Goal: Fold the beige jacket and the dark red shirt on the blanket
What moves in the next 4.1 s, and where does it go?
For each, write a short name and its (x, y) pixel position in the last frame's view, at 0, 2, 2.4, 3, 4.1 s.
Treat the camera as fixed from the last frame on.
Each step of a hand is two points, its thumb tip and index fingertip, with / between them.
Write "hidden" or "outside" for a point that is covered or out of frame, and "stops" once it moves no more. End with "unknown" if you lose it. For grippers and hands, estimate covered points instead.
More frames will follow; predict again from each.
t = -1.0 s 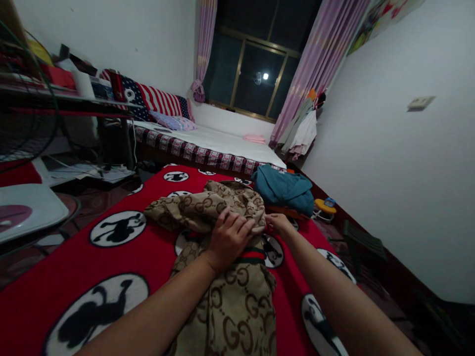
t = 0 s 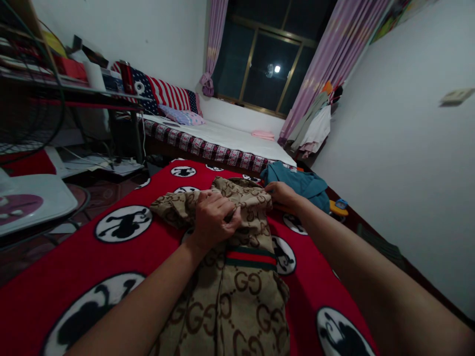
beige patterned jacket: (232, 259) (218, 283) (239, 349) (230, 340) (233, 284)
left hand: (238, 207)/(231, 215) (171, 182)/(161, 176) unknown
right hand: (270, 195)/(265, 191) (248, 230)/(252, 219) (273, 226)/(259, 222) outside/(230, 322) (258, 212)/(260, 196)

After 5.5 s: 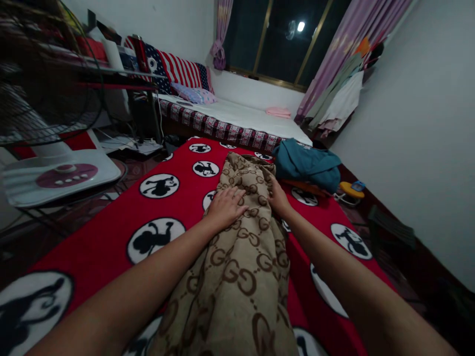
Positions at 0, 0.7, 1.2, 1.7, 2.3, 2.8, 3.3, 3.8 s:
beige patterned jacket: (241, 247) (239, 251) (238, 249) (266, 166) (254, 188) (244, 189) (241, 194) (243, 195)
left hand: (246, 206)/(244, 191) (218, 317)/(253, 283) (181, 266)/(222, 274) (233, 162)/(234, 172) (229, 171)/(228, 158) (228, 175)/(229, 176) (249, 173)/(245, 163) (245, 185)/(239, 175)
right hand: (263, 193)/(266, 174) (258, 318)/(227, 301) (273, 302)/(247, 274) (290, 176)/(278, 174) (284, 180)/(289, 161) (267, 181)/(267, 173) (251, 174)/(254, 170) (249, 181)/(256, 174)

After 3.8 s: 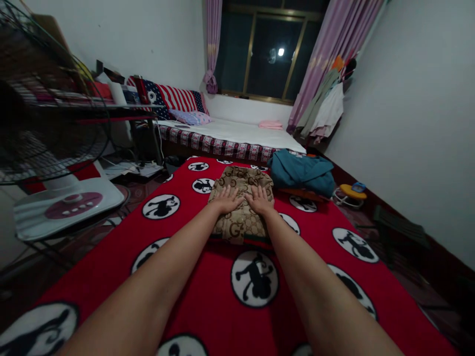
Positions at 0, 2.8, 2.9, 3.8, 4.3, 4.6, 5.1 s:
beige patterned jacket: (242, 208) (273, 247) (275, 245) (287, 250) (281, 248) (282, 247) (288, 247)
left hand: (243, 198)/(237, 189) (203, 209)/(201, 200) (211, 211)/(209, 202) (277, 214)/(284, 199) (285, 215)/(287, 205) (280, 237)/(282, 219) (246, 285)/(267, 275)
right hand: (246, 193)/(253, 187) (314, 239)/(309, 240) (318, 234)/(313, 232) (298, 210)/(299, 195) (288, 210)/(291, 201) (292, 226)/(292, 211) (331, 319)/(340, 289)

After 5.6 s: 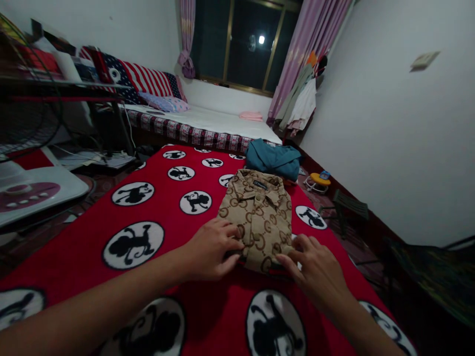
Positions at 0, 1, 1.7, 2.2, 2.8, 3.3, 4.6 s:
beige patterned jacket: (257, 220) (251, 229) (255, 231) (255, 226) (256, 224) (243, 212) (276, 152)
left hand: (240, 254)/(244, 252) (259, 199)/(257, 190) (255, 191)/(251, 181) (238, 216)/(234, 202) (234, 221)/(232, 212) (286, 273)/(278, 241) (233, 215)/(238, 217)
right hand: (276, 255)/(281, 260) (257, 208)/(262, 197) (268, 196)/(273, 188) (275, 216)/(280, 204) (279, 209)/(283, 209) (249, 234)/(255, 204) (280, 143)/(289, 142)

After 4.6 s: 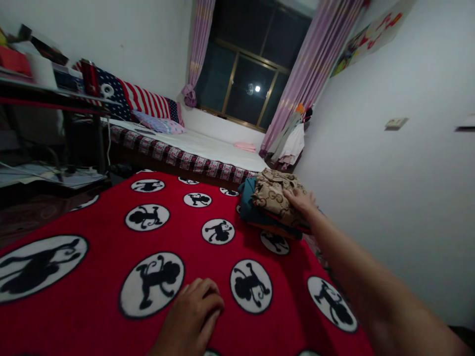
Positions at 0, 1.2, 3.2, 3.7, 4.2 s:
beige patterned jacket: (278, 196) (274, 191) (279, 196) (224, 184) (133, 198)
stack of folded clothes (teal, pink, yellow): (260, 211) (260, 211) (275, 220) (251, 182) (210, 211)
dark red shirt: (275, 232) (275, 232) (283, 234) (272, 177) (194, 169)
left hand: (216, 309)/(225, 315) (216, 311)/(226, 314) (272, 226)/(282, 203) (229, 214)/(222, 198) (186, 208)/(189, 193)
right hand: (284, 186)/(294, 185) (266, 191)/(270, 187) unknown

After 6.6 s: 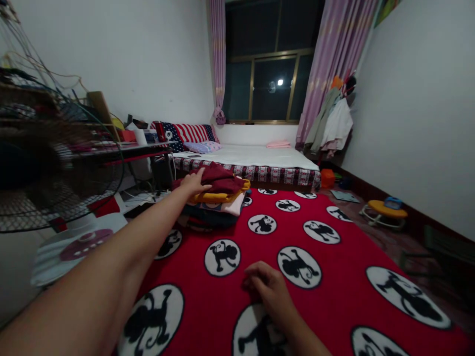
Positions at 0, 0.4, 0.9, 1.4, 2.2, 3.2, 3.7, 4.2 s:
dark red shirt: (217, 179) (218, 179) (237, 281) (284, 245) (270, 255) (274, 304) (296, 327) outside
left hand: (212, 185)/(204, 170) (218, 190)/(221, 181) (209, 290)/(213, 254) (241, 240)/(234, 218) (249, 261)/(249, 249) (279, 310)/(281, 299) (269, 310)/(280, 310) (240, 332)/(246, 345)
right hand: (250, 275)/(245, 277) (281, 250)/(280, 244) (238, 298)/(237, 271) (363, 234)/(359, 235) (292, 262)/(294, 259) (307, 264)/(326, 239) (407, 336)/(387, 301) (310, 291)/(310, 251)

